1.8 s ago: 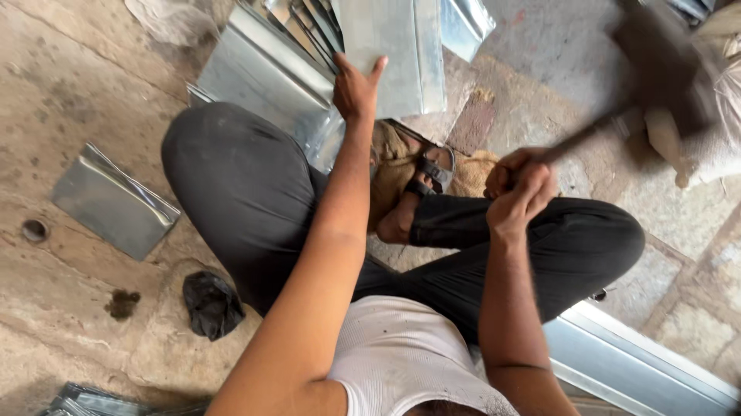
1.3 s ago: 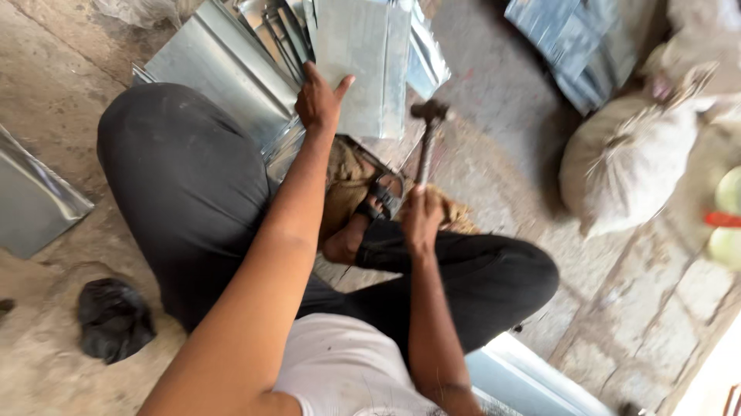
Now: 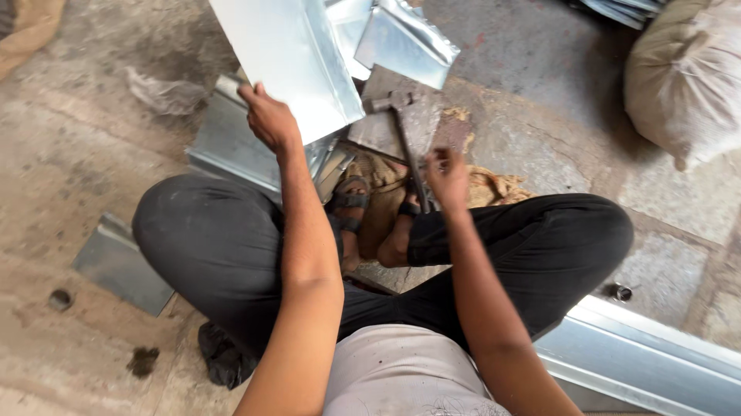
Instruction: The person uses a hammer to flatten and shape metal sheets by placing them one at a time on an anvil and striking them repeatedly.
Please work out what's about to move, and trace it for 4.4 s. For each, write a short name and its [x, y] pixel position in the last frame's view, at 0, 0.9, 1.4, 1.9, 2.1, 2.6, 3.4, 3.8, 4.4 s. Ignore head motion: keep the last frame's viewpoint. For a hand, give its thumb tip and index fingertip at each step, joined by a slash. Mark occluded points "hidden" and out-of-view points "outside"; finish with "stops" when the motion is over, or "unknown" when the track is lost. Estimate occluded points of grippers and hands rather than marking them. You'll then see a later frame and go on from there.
metal hammer: [406, 148] [406, 148] [406, 148] [411, 163] [411, 165] [422, 167] [392, 146] [396, 147] [411, 157]
flattened galvanized metal sheet: [289, 60] [492, 8] [445, 15] stops
ridged galvanized metal sheet: [237, 141] [237, 141] [246, 166] [383, 83] [382, 82] [396, 89] [367, 81] [375, 63] [356, 59]
left hand: [260, 87]/[257, 88] [243, 179]/[223, 191] [288, 136]/[274, 138] [391, 137]/[397, 121] [401, 130]/[396, 126] [364, 112]/[329, 107] [345, 104]/[323, 110] [324, 69]/[310, 76] [315, 73]/[296, 85]
right hand: [427, 155]/[436, 151] [532, 81]/[512, 60] [475, 104]/[463, 101] [415, 139]/[414, 138] [406, 152]/[416, 144] [416, 167]/[410, 162] [388, 172]/[402, 148] [392, 166]/[394, 164] [413, 177]/[407, 198]

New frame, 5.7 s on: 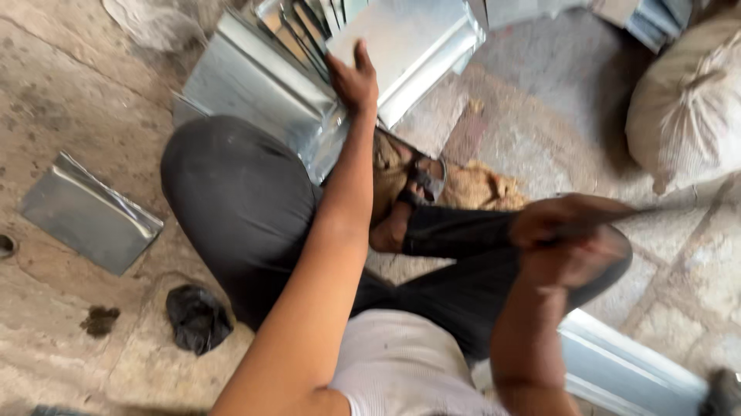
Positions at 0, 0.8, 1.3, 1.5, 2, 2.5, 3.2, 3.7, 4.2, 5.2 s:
metal hammer: [625, 217] [715, 288] [581, 128] [731, 279] [631, 168] [461, 130] [458, 127] [595, 170] outside [491, 122]
ridged galvanized metal sheet: [405, 49] [406, 52] [404, 55] [398, 60] [403, 58] [401, 57] [399, 63] stops
left hand: [361, 38]/[334, 44] [363, 49]/[331, 53] [357, 54]/[328, 60] [349, 57]/[312, 66] [353, 58]/[319, 64] [350, 53]/[314, 57] [344, 63]/[314, 66] [343, 64]/[308, 70] [344, 63]/[309, 69] [340, 63]/[317, 69]
right hand: [583, 238]/[556, 213] [716, 326]/[682, 250] [537, 196]/[514, 198] [735, 296]/[680, 236] [612, 185]/[591, 183] [456, 154]/[443, 166] [458, 161]/[442, 178] [546, 151]/[523, 142] outside/[734, 178] [474, 138]/[464, 146]

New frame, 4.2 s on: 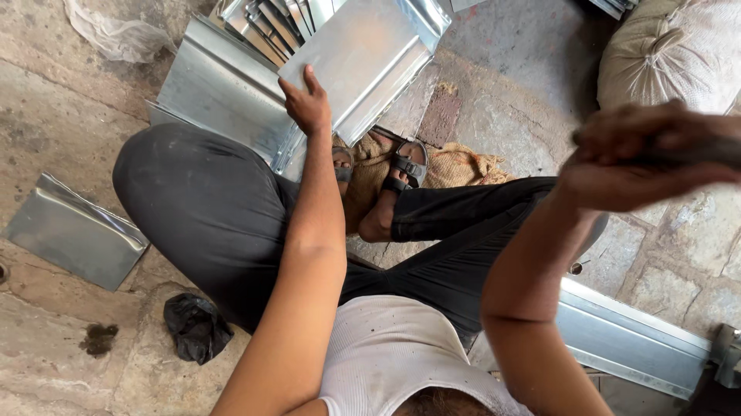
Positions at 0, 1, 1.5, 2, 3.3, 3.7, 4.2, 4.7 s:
metal hammer: [706, 151] [457, 107] [662, 111] [560, 87] [459, 108] [644, 182] [668, 149] [487, 89]
ridged galvanized metal sheet: [362, 62] [362, 62] [360, 71] [358, 72] [358, 76] [358, 73] [360, 73] [363, 68]
right hand: [695, 174]/[666, 126] [443, 125]/[435, 134] [596, 142]/[562, 123] [540, 135]/[510, 143] [465, 144]/[451, 160] [553, 176]/[539, 150] [645, 180]/[592, 156] [482, 146]/[466, 160]

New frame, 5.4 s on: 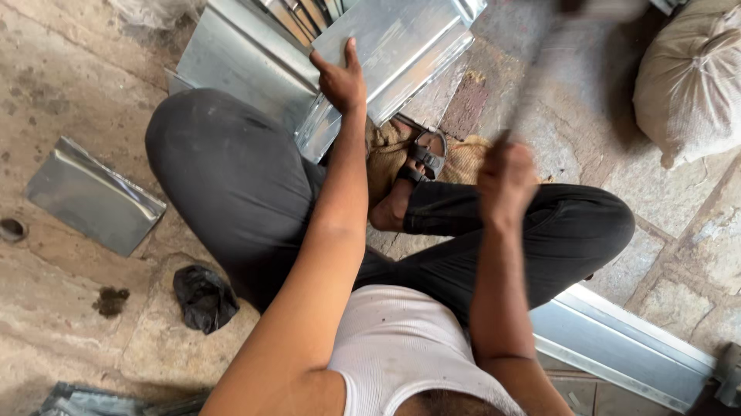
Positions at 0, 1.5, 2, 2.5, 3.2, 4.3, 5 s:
metal hammer: [533, 81] [683, 226] [500, 107] [449, 129] [483, 131] [625, 131] [688, 342]
ridged galvanized metal sheet: [394, 46] [400, 52] [400, 48] [410, 48] [405, 38] [404, 34] [411, 38]
left hand: [352, 48]/[312, 56] [355, 41]/[317, 49] [354, 41]/[319, 52] [360, 32]/[327, 44] [357, 42]/[325, 52] [354, 44]/[326, 54] [376, 46]/[318, 29]
right hand: [515, 147]/[492, 161] [626, 227]/[585, 203] [494, 171]/[477, 187] [454, 161]/[447, 180] [472, 162]/[457, 169] [599, 199]/[572, 211] [702, 384]/[690, 323]

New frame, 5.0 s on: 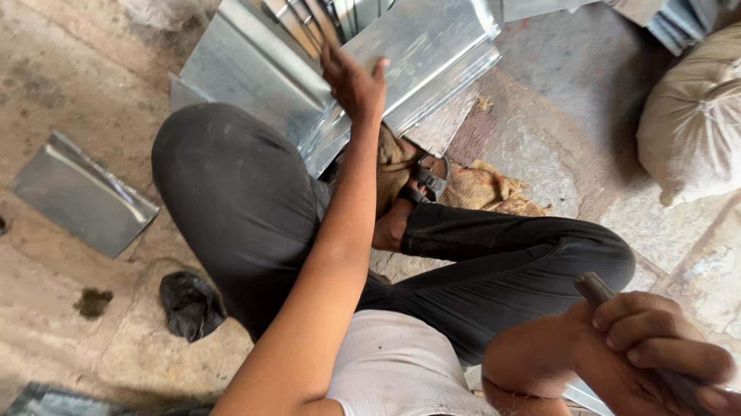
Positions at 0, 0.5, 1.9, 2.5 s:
metal hammer: [683, 387] outside [519, 116] [454, 145]
ridged galvanized metal sheet: [419, 55] [429, 62] [407, 46] [401, 49]
left hand: [384, 61]/[328, 40] [407, 96]/[365, 26] [394, 73]/[350, 19] [388, 70]/[346, 13]
right hand: outside/[685, 368] outside/[677, 392] [505, 167]/[483, 181] [450, 177]/[438, 188]

